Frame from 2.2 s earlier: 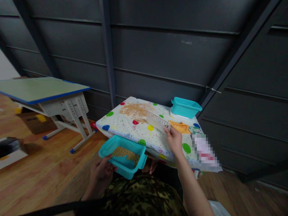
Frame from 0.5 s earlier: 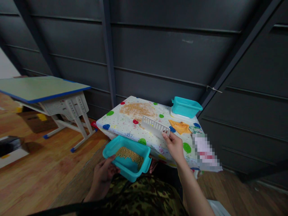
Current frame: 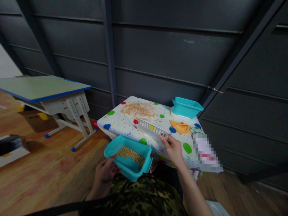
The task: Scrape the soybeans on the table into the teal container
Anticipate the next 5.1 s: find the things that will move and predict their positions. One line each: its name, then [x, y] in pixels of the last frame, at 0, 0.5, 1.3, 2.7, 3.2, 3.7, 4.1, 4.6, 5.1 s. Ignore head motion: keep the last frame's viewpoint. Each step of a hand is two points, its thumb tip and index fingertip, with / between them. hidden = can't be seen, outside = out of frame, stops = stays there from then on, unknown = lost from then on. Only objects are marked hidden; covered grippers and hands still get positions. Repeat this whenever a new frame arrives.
white slotted plastic scraper: [153, 131] [152, 130] [154, 125] [152, 130] [150, 131] [153, 124] [150, 121] [148, 121] [151, 121]
right hand: [159, 134]/[165, 145] [160, 134]/[163, 144] [161, 129]/[168, 140] [159, 133]/[164, 144] [157, 136]/[162, 147] [159, 129]/[163, 140] [155, 125]/[160, 135] [154, 124]/[160, 134] [157, 125]/[161, 135]

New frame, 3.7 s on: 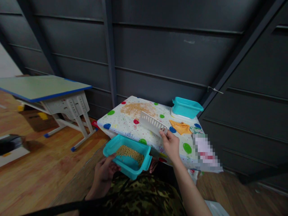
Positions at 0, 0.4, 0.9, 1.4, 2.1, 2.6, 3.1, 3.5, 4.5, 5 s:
white slotted plastic scraper: [153, 124] [150, 121] [148, 121] [151, 121] [150, 126] [147, 126] [144, 133] [149, 118] [142, 119] [141, 122]
left hand: [119, 153]/[112, 159] [118, 153]/[112, 159] [119, 154]/[112, 159] [118, 154]/[112, 160] [118, 152]/[112, 158] [115, 152]/[112, 157] [115, 152]/[110, 157] [115, 152]/[110, 156] [114, 152]/[110, 158] [112, 152]/[109, 157]
right hand: [159, 129]/[163, 140] [155, 124]/[161, 135] [154, 124]/[160, 134] [157, 125]/[161, 134] [157, 129]/[162, 139] [153, 129]/[160, 139] [153, 137]/[157, 147] [153, 122]/[158, 131] [148, 122]/[154, 131] [148, 126]/[150, 132]

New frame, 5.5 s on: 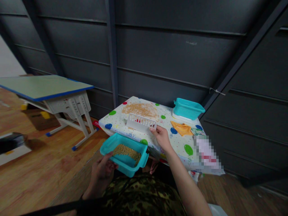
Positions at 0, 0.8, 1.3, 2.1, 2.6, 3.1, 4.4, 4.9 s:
white slotted plastic scraper: [141, 123] [138, 128] [146, 122] [151, 122] [153, 113] [156, 109] [146, 109] [145, 110]
left hand: [113, 152]/[110, 157] [112, 152]/[110, 156] [112, 152]/[110, 157] [115, 152]/[110, 158] [118, 153]/[111, 162] [114, 154]/[111, 162] [113, 153]/[108, 161] [113, 153]/[109, 161]
right hand: [148, 127]/[151, 134] [147, 131]/[150, 137] [152, 127]/[152, 132] [157, 124]/[157, 127] [157, 113]/[159, 115] [159, 110]/[160, 112] [149, 109]/[153, 114] unknown

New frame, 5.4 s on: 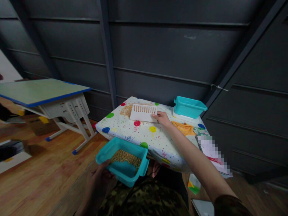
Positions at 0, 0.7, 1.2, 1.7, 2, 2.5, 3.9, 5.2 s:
white slotted plastic scraper: [144, 113] [147, 109] [146, 113] [146, 116] [145, 118] [146, 119] [158, 130] [161, 126]
teal plastic container with soybeans: [122, 161] [124, 162] [125, 162] [125, 163] [126, 163] [126, 163] [127, 164] [129, 163]
right hand: [148, 114]/[152, 117] [151, 110]/[156, 114] [151, 115]/[156, 119] [151, 118]/[156, 123] [151, 119]/[155, 124] [152, 122]/[156, 126] [166, 134]/[173, 145] [166, 130]/[173, 141]

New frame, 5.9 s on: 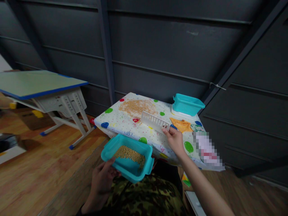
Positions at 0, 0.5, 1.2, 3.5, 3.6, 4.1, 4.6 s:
white slotted plastic scraper: [155, 122] [154, 125] [149, 130] [149, 124] [151, 120] [146, 120] [144, 125]
teal plastic container with soybeans: [128, 158] [127, 157] [127, 157] hidden [124, 155] stops
right hand: [161, 126]/[167, 137] [160, 128]/[168, 139] [156, 133]/[164, 144] [156, 129]/[161, 140] [156, 124]/[162, 135] [152, 123]/[158, 133] [151, 128]/[158, 137]

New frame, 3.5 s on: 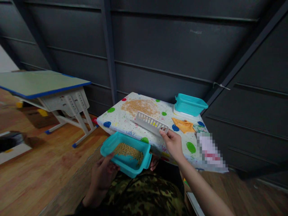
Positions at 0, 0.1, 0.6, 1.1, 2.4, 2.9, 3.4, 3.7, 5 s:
white slotted plastic scraper: [151, 124] [153, 120] [148, 120] [146, 125] [157, 118] [152, 117] [153, 120] [154, 122] [148, 124]
teal plastic container with soybeans: hidden [126, 154] [126, 154] [125, 153] [120, 154] [125, 158] stops
right hand: [158, 129]/[162, 140] [158, 124]/[163, 135] [154, 123]/[160, 133] [153, 127]/[160, 137] [163, 123]/[163, 129] [158, 120]/[165, 129] [159, 124]/[164, 134] [160, 126]/[165, 137] [154, 129]/[158, 136]

